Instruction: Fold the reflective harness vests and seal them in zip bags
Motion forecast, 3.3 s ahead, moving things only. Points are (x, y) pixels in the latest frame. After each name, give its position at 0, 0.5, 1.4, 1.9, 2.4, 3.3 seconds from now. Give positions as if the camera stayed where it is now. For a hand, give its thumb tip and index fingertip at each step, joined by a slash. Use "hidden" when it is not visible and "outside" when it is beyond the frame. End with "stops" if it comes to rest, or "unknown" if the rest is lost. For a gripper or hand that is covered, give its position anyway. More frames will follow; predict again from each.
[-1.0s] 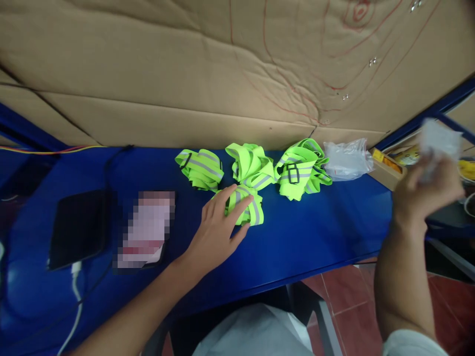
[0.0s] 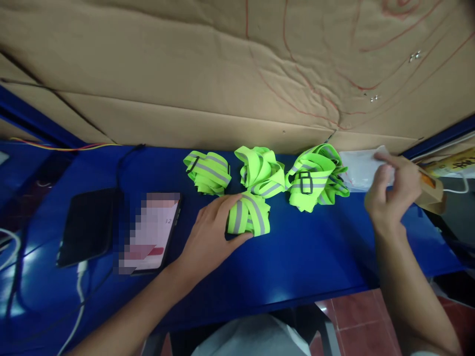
neon green reflective harness vest: (249, 215) (240, 252) (251, 269) (257, 263) (257, 261) (285, 264)
left hand: (240, 227)/(241, 200) (199, 295)/(232, 281) (264, 280)/(258, 241) (265, 280)/(264, 245) (261, 281)/(262, 249) (273, 293)/(286, 260)
right hand: (373, 171)/(366, 157) (264, 243)/(255, 215) (286, 267)/(273, 246) (288, 267)/(276, 247) (260, 287)/(257, 253) (341, 260)/(324, 236)

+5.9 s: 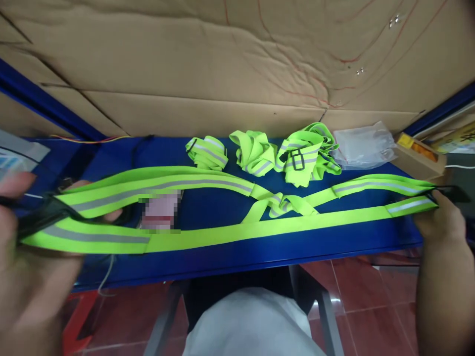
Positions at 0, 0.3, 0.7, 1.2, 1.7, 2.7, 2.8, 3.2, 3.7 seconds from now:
neon green reflective harness vest: (260, 210) (274, 211) (272, 211) (277, 209) (276, 213) (264, 210) (265, 210) (261, 218) (264, 221)
right hand: (428, 177)/(417, 176) (377, 185)/(406, 168) (290, 210)/(281, 206) (300, 226)/(298, 194) (287, 212)/(284, 208) (271, 216)/(267, 203) (275, 213)/(269, 202) (266, 229)/(247, 206) (271, 219)/(259, 219)

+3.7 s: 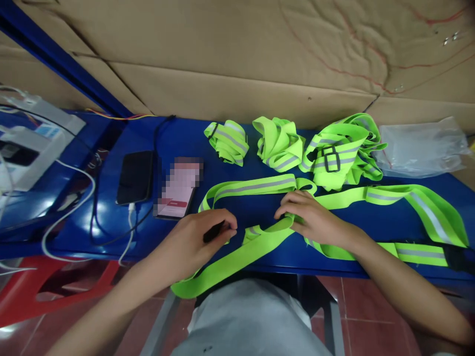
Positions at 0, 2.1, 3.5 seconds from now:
neon green reflective harness vest: (282, 222) (282, 218) (300, 216)
left hand: (236, 232)/(237, 231) (244, 221)/(248, 205) (268, 211)/(293, 205)
right hand: (289, 221)/(276, 219) (287, 232)/(280, 198) (299, 245)/(303, 223)

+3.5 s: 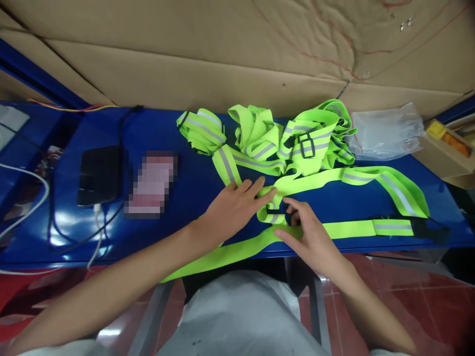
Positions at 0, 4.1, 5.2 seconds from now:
neon green reflective harness vest: (278, 203) (265, 214) (249, 217)
left hand: (248, 200)/(273, 192) (206, 196)/(219, 171) (264, 249)/(253, 174)
right hand: (278, 230)/(282, 209) (366, 200)/(383, 164) (270, 214)/(274, 89)

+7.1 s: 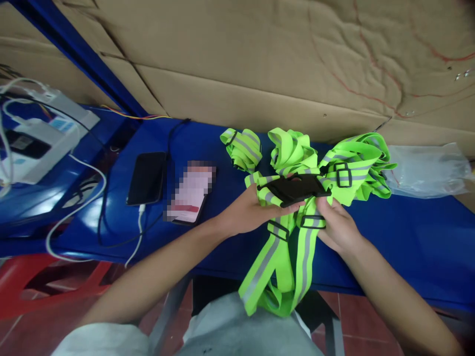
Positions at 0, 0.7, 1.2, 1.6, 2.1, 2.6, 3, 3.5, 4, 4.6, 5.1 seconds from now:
neon green reflective harness vest: (286, 227) (278, 228) (288, 215) (286, 207) (286, 213) (285, 217) (287, 217) (276, 217) (290, 204) (283, 214) (286, 218)
left hand: (306, 209)/(304, 202) (304, 216)/(298, 195) (318, 232)/(307, 212) (310, 244)/(314, 232) (303, 227)/(301, 229) (300, 240)/(306, 230) (305, 246)/(305, 246) (300, 238)/(304, 234) (302, 233)/(300, 236) (303, 228)/(302, 233) (303, 247)/(310, 246)
right hand: (316, 194)/(298, 201) (297, 218)/(294, 177) (301, 178)/(314, 192) (303, 164)/(300, 170) (310, 169)/(289, 158) (283, 216)/(281, 195) (293, 188)/(283, 179) (272, 221)/(268, 180) (297, 179)/(298, 170) (279, 237)/(269, 184) (276, 215)/(272, 172)

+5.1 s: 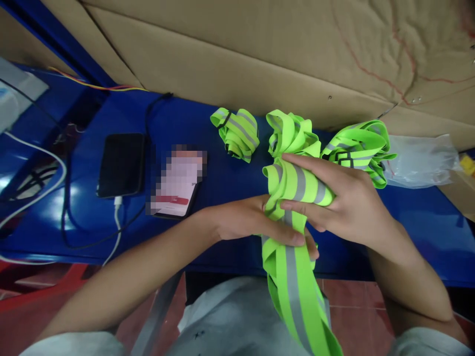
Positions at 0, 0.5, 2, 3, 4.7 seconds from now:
neon green reflective harness vest: (293, 213) (305, 203) (306, 207) (286, 197) (309, 184)
left hand: (316, 246)/(318, 243) (314, 246)/(309, 227) (326, 243)/(323, 221) (304, 227)/(299, 201) unknown
right hand: (281, 209)/(276, 160) (305, 185)/(302, 185) (321, 194)/(300, 154) (270, 193)/(275, 152) (299, 154)/(282, 165)

